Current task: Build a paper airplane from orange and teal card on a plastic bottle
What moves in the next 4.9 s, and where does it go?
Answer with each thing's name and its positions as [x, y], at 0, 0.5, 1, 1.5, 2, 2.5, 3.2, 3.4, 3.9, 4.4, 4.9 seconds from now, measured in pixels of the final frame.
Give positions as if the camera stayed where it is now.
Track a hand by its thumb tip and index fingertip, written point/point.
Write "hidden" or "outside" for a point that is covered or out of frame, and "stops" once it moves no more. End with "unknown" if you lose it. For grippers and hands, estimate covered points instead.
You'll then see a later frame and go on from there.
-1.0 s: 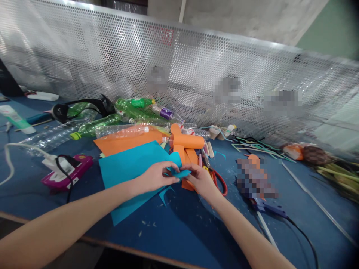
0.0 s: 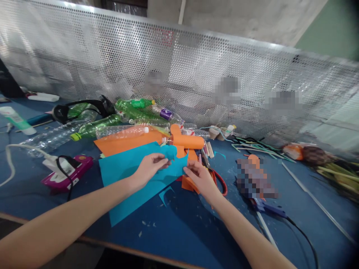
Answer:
teal card cutout with rounded ends: [179, 166] [178, 167] [177, 174] [184, 171] [184, 166] [179, 174] [176, 177] [180, 189] [183, 194] [182, 186] [176, 180]
pink pen: hidden hidden hidden hidden hidden hidden hidden hidden hidden [202, 159] [193, 155]
left hand: [170, 159]/[167, 159] [175, 167]/[173, 164] [174, 168]/[171, 162] [171, 162]/[171, 159] [167, 166]/[168, 162] [167, 157]/[167, 151] [176, 174]/[177, 174] [180, 184]/[182, 184] [182, 193]/[184, 190] [181, 188]/[185, 184] [176, 177]/[173, 173]
right hand: [184, 168]/[185, 168] [182, 170]/[183, 169] [180, 173]/[181, 171] [187, 172]/[189, 168] [187, 166]/[185, 165] [182, 171]/[181, 174] [206, 165]/[205, 166] [203, 167]/[203, 167] [201, 168]/[203, 169] [202, 166]/[203, 170] [204, 155]/[203, 156]

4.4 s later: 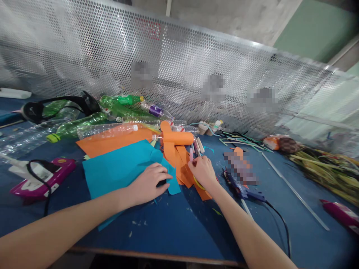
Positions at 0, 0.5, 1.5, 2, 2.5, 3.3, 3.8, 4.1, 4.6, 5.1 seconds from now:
teal card cutout with rounded ends: [172, 182] [166, 177] [167, 182] [167, 178] [168, 180] [165, 177] [165, 176] [166, 175] [167, 174] [162, 181]
pink pen: [191, 155] [182, 151] [181, 170] [185, 160] [178, 168] [173, 172] [176, 171] [178, 169] [182, 165] [180, 163]
scissors with red and yellow handles: [198, 179] [198, 179] [198, 179] [198, 179] [198, 179] [198, 179] [198, 179] [198, 179] [198, 179] [198, 171]
left hand: [171, 184]/[174, 180] [166, 174]/[163, 170] [171, 177]/[176, 180] [170, 178]/[165, 177] [177, 207]/[171, 184] [177, 206]/[171, 184] [176, 206]/[171, 184] [176, 205]/[171, 184] [176, 203]/[171, 184] [165, 184]/[154, 172]
right hand: [191, 161]/[193, 165] [193, 150]/[192, 151] [172, 168]/[177, 173] [189, 155]/[190, 162] [173, 164]/[180, 169] [169, 168]/[175, 173] [171, 165]/[178, 172] [174, 165]/[181, 171] [180, 161]/[183, 166] [195, 161]/[198, 158]

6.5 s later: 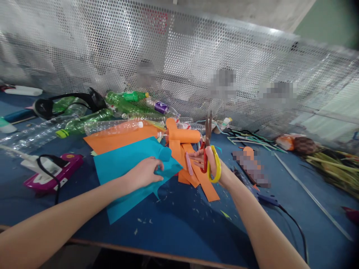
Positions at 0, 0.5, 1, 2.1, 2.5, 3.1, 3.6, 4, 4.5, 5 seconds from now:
teal card cutout with rounded ends: [164, 167] [164, 166] [160, 150] [161, 151] [161, 151] [160, 150] [160, 151] [159, 151] stops
scissors with red and yellow handles: [209, 151] [201, 154] [188, 167] [182, 174] [182, 174] [183, 173] stops
left hand: [164, 178]/[163, 171] [162, 178]/[163, 168] [165, 149]/[160, 154] [168, 158]/[168, 159] [168, 158]/[168, 159] [166, 156]/[167, 157] [164, 153]/[162, 157] [164, 152]/[158, 157] [163, 149]/[159, 154] [161, 148]/[155, 152]
right hand: [205, 148]/[197, 155] [197, 153]/[190, 161] [184, 171]/[186, 183] [177, 179]/[182, 189] [176, 179]/[183, 191] [176, 178]/[188, 188] [176, 177]/[190, 188] stops

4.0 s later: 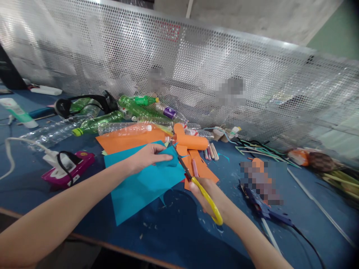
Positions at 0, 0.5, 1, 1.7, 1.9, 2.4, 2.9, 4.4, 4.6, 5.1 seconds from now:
teal card cutout with rounded ends: [169, 156] [168, 156] [167, 156] [166, 153] [166, 153] [166, 154] [165, 155] [171, 168] [173, 169] [178, 175]
scissors with red and yellow handles: [192, 179] [192, 179] [192, 178] [191, 178] [191, 178] [192, 178] hidden [219, 183] [227, 187] [227, 187]
left hand: [175, 157]/[168, 162] [173, 155]/[168, 159] [171, 153]/[165, 157] [170, 152]/[162, 157] [171, 153]/[160, 157] [173, 154]/[157, 158] [172, 155]/[160, 160] [178, 172]/[175, 166] [180, 173]/[173, 172] [182, 176]/[178, 174]
right hand: [185, 182]/[197, 195] [185, 181]/[198, 195] [185, 181]/[198, 195] [186, 181]/[194, 201] stops

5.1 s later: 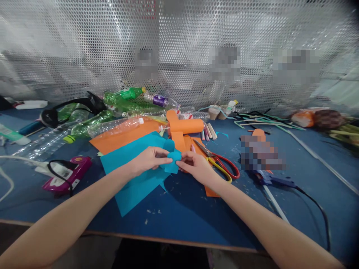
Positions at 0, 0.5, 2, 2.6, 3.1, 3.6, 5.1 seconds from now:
teal card cutout with rounded ends: [173, 161] [173, 161] [160, 143] [160, 144] [161, 143] [162, 143] [159, 145]
scissors with red and yellow handles: [214, 159] [214, 159] [178, 160] [176, 161] [176, 161] [177, 162] [179, 163]
left hand: [175, 161]/[172, 161] [173, 157]/[172, 160] [159, 136]/[159, 141] [162, 138]/[162, 142] [163, 138]/[163, 143] [163, 138]/[162, 144] [160, 139]/[162, 142]
right hand: [176, 162]/[179, 162] [179, 157]/[179, 160] [181, 170]/[180, 175] [177, 170]/[177, 174] [177, 171]/[176, 173] [179, 168]/[188, 180] [179, 171]/[193, 175]

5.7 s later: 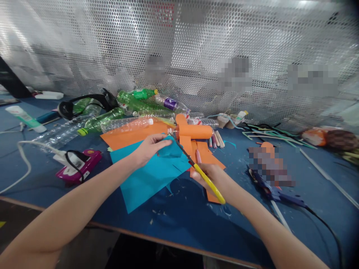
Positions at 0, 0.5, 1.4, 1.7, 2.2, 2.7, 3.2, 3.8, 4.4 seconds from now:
teal card cutout with rounded ends: [171, 147] [174, 151] [185, 167] [189, 163] [193, 162] [195, 168] [191, 163] [191, 161] [189, 159]
scissors with red and yellow handles: [195, 166] [216, 150] [231, 165] stops
left hand: [173, 141]/[173, 145] [176, 146]/[170, 153] [179, 154]/[182, 158] [177, 157]/[181, 154] [188, 178]/[189, 170] [172, 149]/[173, 148] [175, 157]/[178, 151] [176, 158]/[178, 146] [177, 163]/[175, 152]
right hand: [188, 173]/[202, 180] [208, 153]/[215, 165] [188, 168]/[190, 170] [193, 161]/[192, 160] [198, 159]/[197, 157] [201, 163]/[197, 158] [187, 168]/[185, 165] [197, 158]/[194, 154] [195, 159]/[191, 158]

